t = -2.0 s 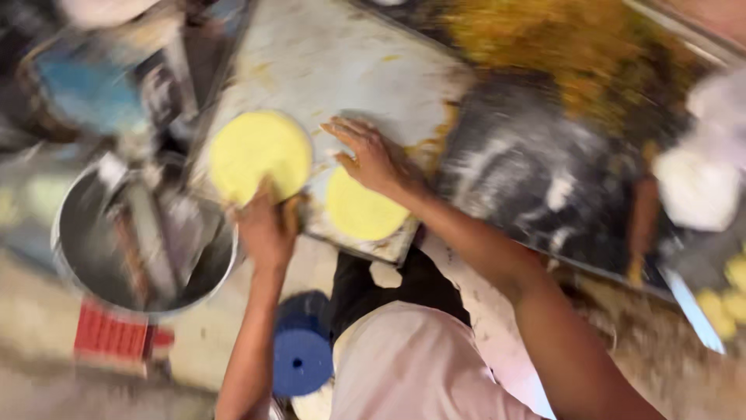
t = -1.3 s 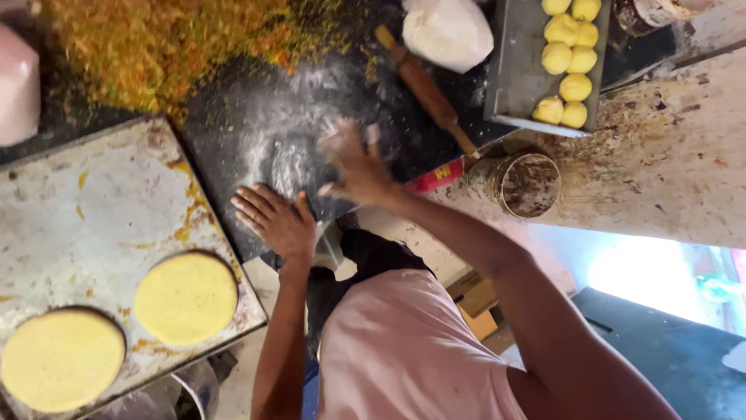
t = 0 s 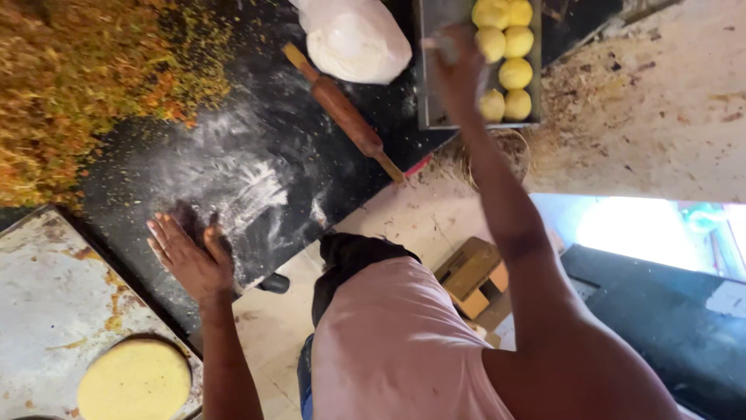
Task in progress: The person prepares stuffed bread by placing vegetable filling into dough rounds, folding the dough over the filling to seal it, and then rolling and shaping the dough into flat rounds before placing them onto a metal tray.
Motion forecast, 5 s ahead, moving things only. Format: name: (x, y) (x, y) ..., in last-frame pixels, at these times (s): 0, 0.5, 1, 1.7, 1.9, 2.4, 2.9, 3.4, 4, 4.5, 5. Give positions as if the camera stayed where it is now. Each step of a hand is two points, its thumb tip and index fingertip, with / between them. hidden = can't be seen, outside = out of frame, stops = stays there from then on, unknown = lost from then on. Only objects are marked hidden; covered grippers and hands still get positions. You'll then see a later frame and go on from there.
wooden rolling pin: (346, 115) (352, 99) (200, 207) (162, 216) (162, 220) (254, 192) (243, 201) (266, 268) (100, 349) (123, 318) (149, 290)
piece of yellow dough: (492, 105) (506, 82) (299, 195) (208, 206) (229, 217) (237, 195) (237, 195) (234, 229) (209, 218) (175, 252) (175, 252)
left hand: (211, 229)/(167, 217) (404, 136)/(349, 107) (231, 243)/(208, 234) (188, 247)/(151, 251) (186, 245)/(147, 249) (240, 203)/(215, 175) (237, 215)/(192, 193) (234, 292)/(230, 278) (125, 371)/(86, 394) (148, 341)/(109, 363) (176, 316)/(143, 328)
right hand: (431, 51)/(440, 37) (509, 72)/(525, 52) (318, 221)/(300, 197) (185, 186)/(158, 113) (170, 195)/(170, 130) (267, 134)/(270, 94) (271, 154)/(270, 120) (235, 208)/(232, 180) (234, 202)/(220, 191) (282, 267)/(254, 244) (239, 176)/(202, 127)

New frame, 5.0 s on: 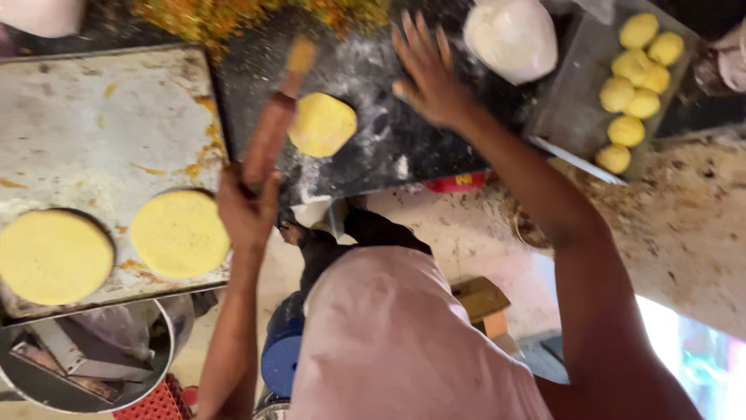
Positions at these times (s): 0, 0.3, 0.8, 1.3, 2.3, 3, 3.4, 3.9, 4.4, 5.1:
wooden rolling pin: (268, 140) (341, 125) (332, 125) (347, 186) (349, 87) (336, 126) (349, 178) (355, 160) (362, 81) (365, 139)
piece of yellow dough: (322, 125) (322, 125) (322, 125) (327, 124) (347, 106) (335, 119) (346, 85) (353, 98) (353, 98) (359, 138)
left hand: (280, 173)/(249, 167) (324, 143)/(302, 112) (322, 134)/(285, 112) (323, 198)/(317, 183) (324, 60)/(292, 37) (319, 140)/(287, 110) (315, 184)/(303, 161) (328, 173)/(310, 151) (326, 52)/(312, 25) (339, 141)/(319, 98)
right hand: (395, 90)/(393, 33) (376, 79)/(375, 75) (376, 82)/(372, 67) (339, 96)/(346, 77) (390, 48)/(391, 43) (353, 125)/(350, 102) (350, 79)/(341, 50) (394, 112)/(399, 94) (410, 47)/(416, 38) (382, 147)/(370, 123)

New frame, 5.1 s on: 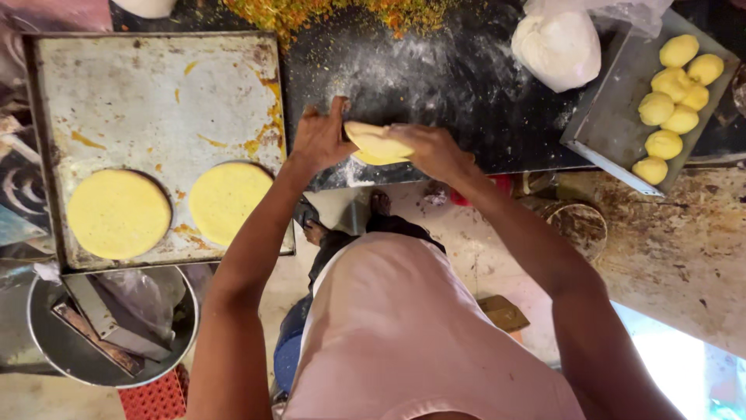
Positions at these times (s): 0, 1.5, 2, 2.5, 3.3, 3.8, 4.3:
wooden rolling pin: (385, 145) (377, 208) (392, 126) (394, 79) (382, 206) (386, 195) (383, 121)
piece of yellow dough: (379, 142) (353, 144) (392, 105) (392, 105) (370, 134) (379, 129) (379, 129)
left hand: (360, 145)/(344, 104) (357, 223)/(337, 189) (365, 108)/(340, 101) (368, 45)/(349, 39) (356, 215)/(350, 188) (361, 202)/(345, 182) (360, 97)/(335, 73)
right hand: (400, 150)/(390, 127) (373, 129)/(384, 116) (434, 88)/(440, 94) (443, 42)/(445, 40) (370, 105)/(373, 92) (426, 141)/(430, 133) (427, 75)/(430, 74)

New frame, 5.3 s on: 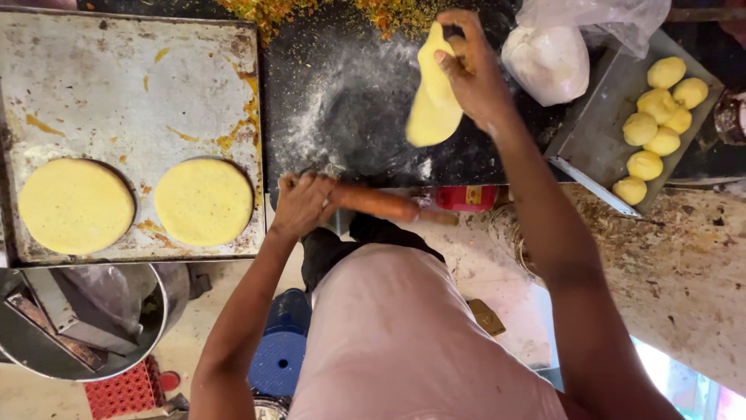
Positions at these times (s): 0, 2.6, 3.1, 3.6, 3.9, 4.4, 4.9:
wooden rolling pin: (373, 202) (528, 96) (528, 96) (528, 96) (528, 96) (528, 96) hidden
piece of yellow dough: (435, 91) (391, 88) stops
handful of vegetable filling: hidden outside outside outside (430, 51) (388, 92) (374, 76)
left hand: (336, 203)/(333, 177) outside outside (353, 44)/(358, 20) (352, 77)/(367, 54) (368, 74)/(378, 68) (358, 48)/(364, 40)

